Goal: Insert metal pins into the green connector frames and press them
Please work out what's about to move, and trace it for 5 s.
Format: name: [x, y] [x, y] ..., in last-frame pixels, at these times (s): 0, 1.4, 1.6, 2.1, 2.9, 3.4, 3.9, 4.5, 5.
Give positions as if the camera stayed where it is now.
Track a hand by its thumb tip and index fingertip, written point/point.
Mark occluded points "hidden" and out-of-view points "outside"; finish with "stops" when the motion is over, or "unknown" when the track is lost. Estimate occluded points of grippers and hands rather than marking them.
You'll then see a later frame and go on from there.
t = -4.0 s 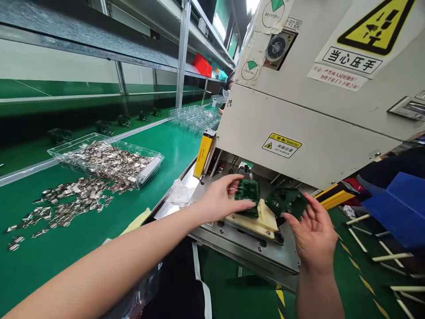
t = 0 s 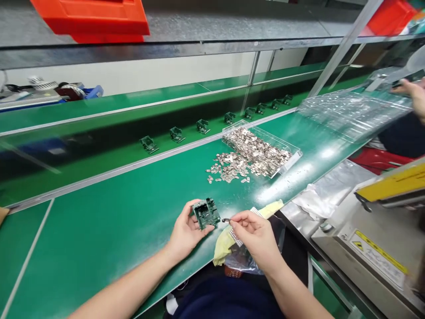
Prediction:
green connector frame: [207, 214] [218, 229] [219, 229] [219, 237] [269, 206] [269, 205] [264, 207] [265, 224] [286, 241]
left hand: [215, 227]/[202, 204] [218, 229]/[215, 217] [218, 231]/[216, 219] [219, 236]/[217, 223] [270, 207]/[263, 195] [270, 208]/[264, 196] [268, 210]/[259, 199] [261, 227]/[259, 214] [278, 239]/[276, 224]
right hand: [230, 222]/[230, 223] [230, 236]/[225, 233] [228, 233]/[224, 234] [223, 232]/[233, 238] [259, 232]/[254, 240] [257, 233]/[252, 243] [272, 237]/[265, 237] [266, 224]/[265, 229] [290, 259]/[301, 221]

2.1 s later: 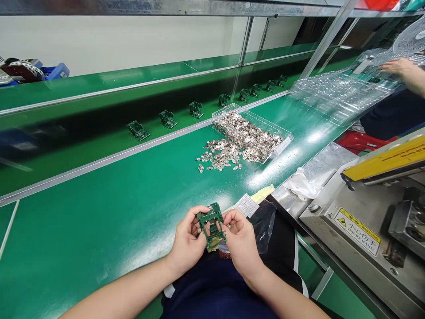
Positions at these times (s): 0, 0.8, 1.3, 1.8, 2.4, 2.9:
green connector frame: [212, 226] [261, 191] [261, 190] [256, 193] [257, 210] [279, 225]
left hand: [211, 225]/[209, 212] [262, 192]/[256, 181] [263, 193]/[256, 182] [260, 196]/[251, 185] [254, 213]/[251, 200] [270, 223]/[268, 209]
right hand: [215, 221]/[226, 226] [251, 217]/[246, 224] [250, 218]/[244, 227] [264, 220]/[257, 221] [258, 210]/[258, 214] [282, 242]/[294, 205]

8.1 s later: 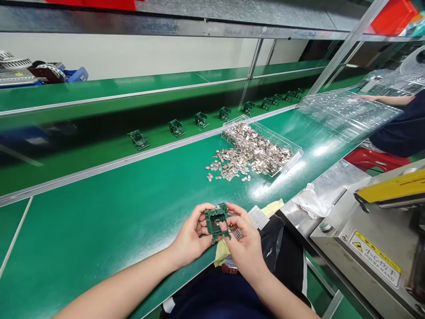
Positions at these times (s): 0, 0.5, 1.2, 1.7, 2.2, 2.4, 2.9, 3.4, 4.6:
green connector frame: [217, 222] [218, 226] [228, 238] [271, 202] [274, 205] [272, 204] [267, 205] [264, 223] outside
left hand: [224, 239]/[215, 211] [217, 226]/[215, 216] [226, 237]/[223, 224] [272, 207]/[269, 194] [269, 209]/[270, 196] [269, 209]/[269, 195] [270, 208]/[260, 195] [260, 224]/[257, 210] outside
right hand: [223, 224]/[223, 229] [224, 225]/[226, 228] [234, 235]/[238, 239] [262, 230]/[258, 235] [261, 232]/[254, 238] [254, 233]/[249, 239] [278, 237]/[273, 237] [266, 224]/[264, 224] unknown

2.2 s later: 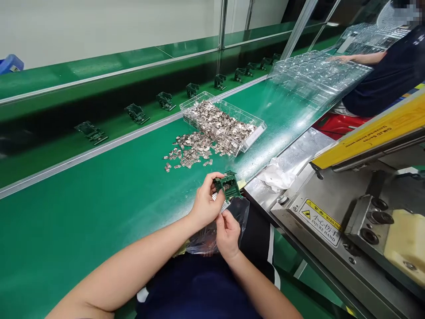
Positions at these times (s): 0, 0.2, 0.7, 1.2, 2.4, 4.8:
green connector frame: outside outside outside outside hidden [66, 145]
green connector frame: [228, 186] [227, 185] [214, 189] [206, 209] outside hidden
left hand: [224, 191]/[224, 177] [224, 191]/[223, 177] [215, 191]/[209, 179] [203, 211]/[201, 196] outside [23, 150]/outside
right hand: [218, 215]/[214, 222] [215, 216]/[212, 223] [229, 218]/[226, 218] [209, 209]/[207, 209] unknown

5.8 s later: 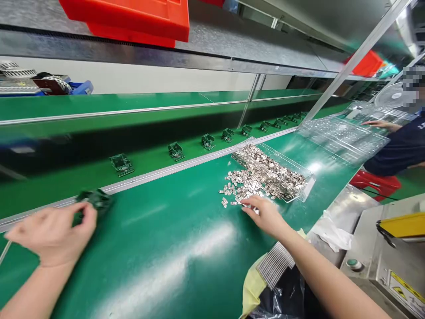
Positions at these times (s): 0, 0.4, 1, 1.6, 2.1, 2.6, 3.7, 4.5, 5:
green connector frame: [94, 204] [158, 236] [163, 233] [255, 254] [254, 260] [256, 265] [286, 296] [305, 244] [306, 244]
left hand: [95, 209]/[88, 209] [158, 245]/[151, 236] [169, 242]/[156, 214] [263, 272]/[243, 236] [258, 272]/[248, 243] [254, 265]/[247, 247] [277, 291]/[268, 266] [295, 246]/[293, 229] [296, 247]/[294, 229]
right hand: [245, 207]/[240, 204] [235, 204]/[235, 205] [238, 203]/[236, 204] [278, 259]/[272, 255] [257, 261]/[262, 250] [259, 264]/[261, 253] [278, 291]/[289, 285] [298, 269]/[291, 280] [281, 275]/[274, 279]

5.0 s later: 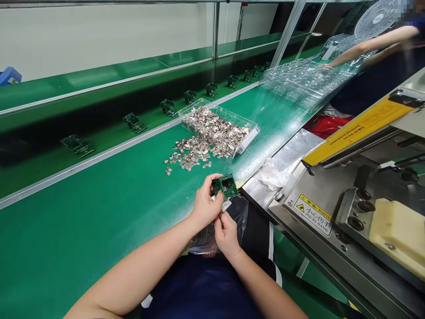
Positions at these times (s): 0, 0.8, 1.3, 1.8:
green connector frame: [225, 187] [210, 204] [213, 214] [225, 225]
left hand: [223, 192]/[222, 178] [209, 208]/[205, 191] [208, 216]/[208, 201] [220, 224]/[222, 204]
right hand: [216, 216]/[212, 221] [227, 217]/[223, 217] [210, 212]/[213, 216] [226, 243]/[237, 200]

